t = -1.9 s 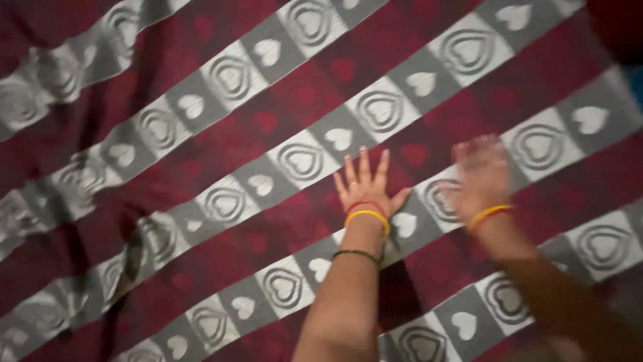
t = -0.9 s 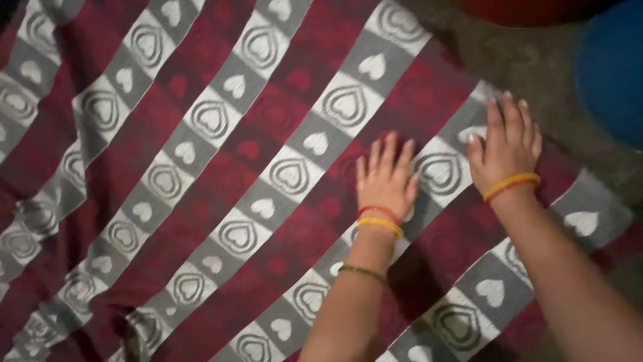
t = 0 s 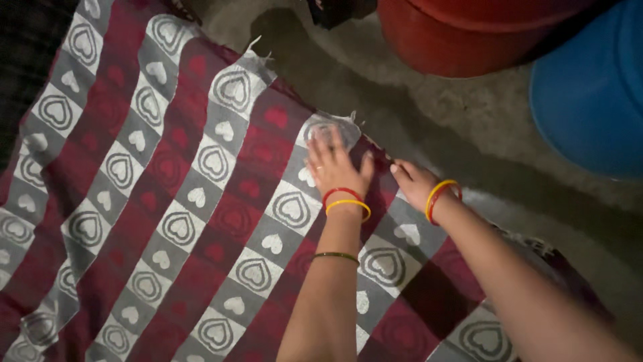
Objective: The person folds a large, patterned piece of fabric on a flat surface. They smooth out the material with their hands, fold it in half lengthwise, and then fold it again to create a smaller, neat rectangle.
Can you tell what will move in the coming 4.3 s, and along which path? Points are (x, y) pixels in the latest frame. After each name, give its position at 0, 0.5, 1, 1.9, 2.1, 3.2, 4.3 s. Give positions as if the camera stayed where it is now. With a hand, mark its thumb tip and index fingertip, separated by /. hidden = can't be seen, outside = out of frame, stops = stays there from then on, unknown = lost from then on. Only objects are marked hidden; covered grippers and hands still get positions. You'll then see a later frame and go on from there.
maroon and grey striped fabric with hearts: (191, 236) (190, 237) (183, 249) (187, 247) (195, 247) (230, 354) (230, 354)
left hand: (368, 155)/(337, 129) (353, 141)/(319, 119) (320, 136)/(291, 115) (306, 122)/(274, 101) (304, 125)/(277, 102) (247, 325)/(223, 314) outside
right hand: (395, 167)/(395, 161) (362, 124)/(364, 123) (338, 105)/(338, 97) (309, 79)/(314, 69) (341, 126)/(353, 130) (363, 242)/(365, 209) outside

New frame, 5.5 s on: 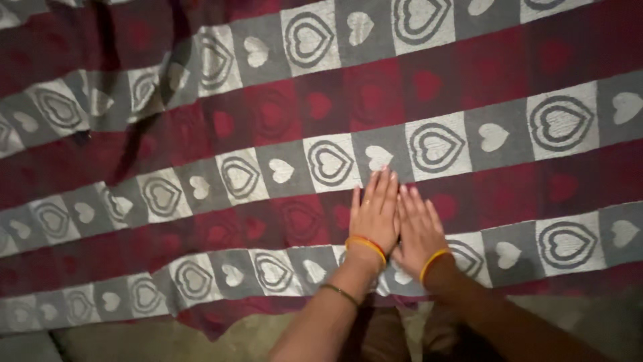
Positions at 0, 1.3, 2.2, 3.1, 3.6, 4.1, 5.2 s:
maroon and grey striped fabric with hearts: (291, 101) (296, 135) (305, 126) (303, 117) stops
left hand: (391, 201)/(381, 171) (233, 284)/(215, 294) (396, 193)/(385, 162) (455, 182)/(455, 143) (451, 180)/(455, 144) (336, 182)/(324, 150) (236, 198)/(208, 180)
right hand: (396, 233)/(404, 192) (388, 233)/(373, 206) (430, 226)/(424, 188) unknown

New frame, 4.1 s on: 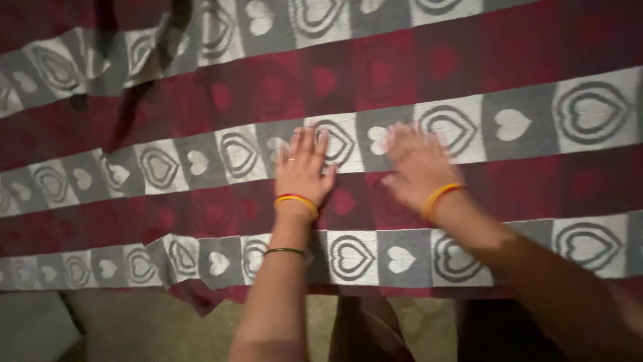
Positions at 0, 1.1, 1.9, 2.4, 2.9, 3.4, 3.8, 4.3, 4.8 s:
maroon and grey striped fabric with hearts: (301, 90) (301, 90) (301, 90) (301, 90) (249, 110) (231, 116) (233, 116) (232, 114) (222, 114)
left hand: (333, 164)/(322, 129) (229, 176)/(201, 154) (234, 173)/(205, 151) (208, 183)/(190, 157) (115, 187)/(106, 186) (49, 202)/(56, 202) (28, 199)/(10, 206) (28, 212)/(25, 212) (25, 180)/outside
right hand: (387, 179)/(390, 139) (288, 124)/(295, 77) (262, 135)/(280, 87) (157, 151)/(149, 127) (127, 161)/(146, 145) (57, 171)/(69, 164) (86, 161)/(108, 151) (74, 174)/(93, 157) (111, 129)/(109, 108)

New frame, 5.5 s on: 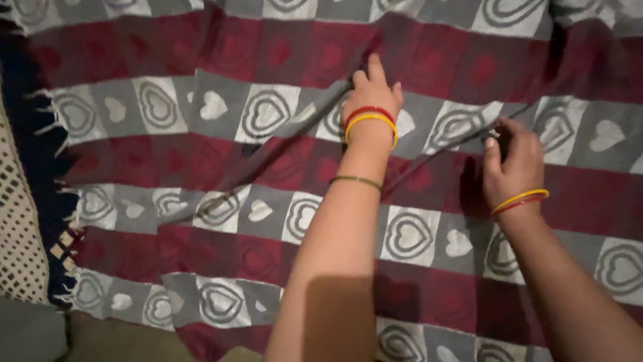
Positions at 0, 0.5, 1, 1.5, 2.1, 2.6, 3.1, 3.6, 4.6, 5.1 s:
maroon and grey striped fabric with hearts: (382, 141) (368, 137) (367, 144) (367, 144) (367, 144) (375, 166) (368, 170) stops
left hand: (397, 84)/(371, 57) (320, 51)/(310, 55) (429, 160)/(436, 128) (405, 193)/(405, 158) (374, 264)/(378, 231) (310, 294)/(311, 283) (264, 295)/(244, 297) (213, 286)/(173, 294) (304, 247)/(298, 226) (398, 192)/(388, 157)
right hand: (488, 141)/(501, 121) (512, 122)/(521, 103) (431, 183)/(452, 147) (477, 238)/(508, 207) (469, 275)/(506, 248) (351, 331)/(352, 322) (282, 341)/(287, 328) (287, 300)/(291, 288) (345, 253)/(357, 220) (483, 210)/(529, 188)

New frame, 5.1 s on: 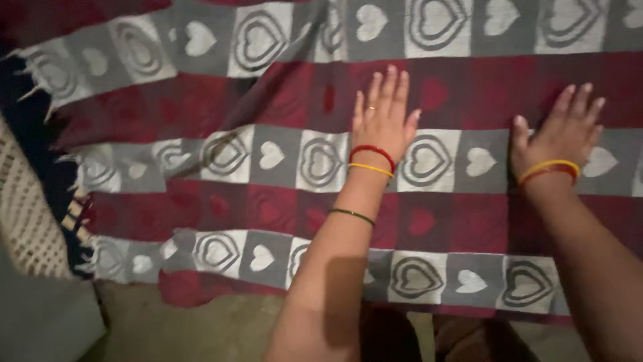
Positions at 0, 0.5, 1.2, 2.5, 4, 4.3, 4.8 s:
maroon and grey striped fabric with hearts: (382, 111) (382, 111) (382, 111) (340, 102) (429, 63) stops
left hand: (415, 114)/(402, 73) (404, 112)/(393, 72) (404, 114)/(393, 75) outside (479, 101)/(462, 49) (474, 103)/(455, 52) (475, 102)/(461, 49)
right hand: (513, 120)/(566, 85) (538, 81)/(583, 38) (547, 38)/outside outside outside (438, 207)/(443, 157) (575, 174)/(641, 153)

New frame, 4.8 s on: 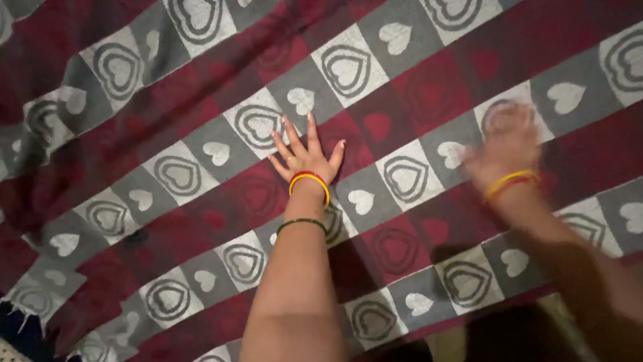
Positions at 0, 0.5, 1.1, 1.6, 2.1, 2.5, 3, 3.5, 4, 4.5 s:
maroon and grey striped fabric with hearts: (301, 131) (301, 131) (301, 131) (301, 131) (301, 131) (301, 131) (301, 131) (278, 90) (274, 89) (270, 84)
left hand: (344, 145)/(308, 114) (336, 147)/(304, 119) (558, 64)/(515, 26) (545, 73)/(500, 36) (529, 73)/(512, 35) (343, 60)/(312, 32) (313, 43)/(274, 20) (321, 40)/(283, 20) stops
right hand: (464, 151)/(501, 109) (512, 125)/(546, 84) (589, 133)/(582, 90) (562, 154)/(566, 96) (602, 48)/outside (494, 83)/(498, 28) outside outside outside outside

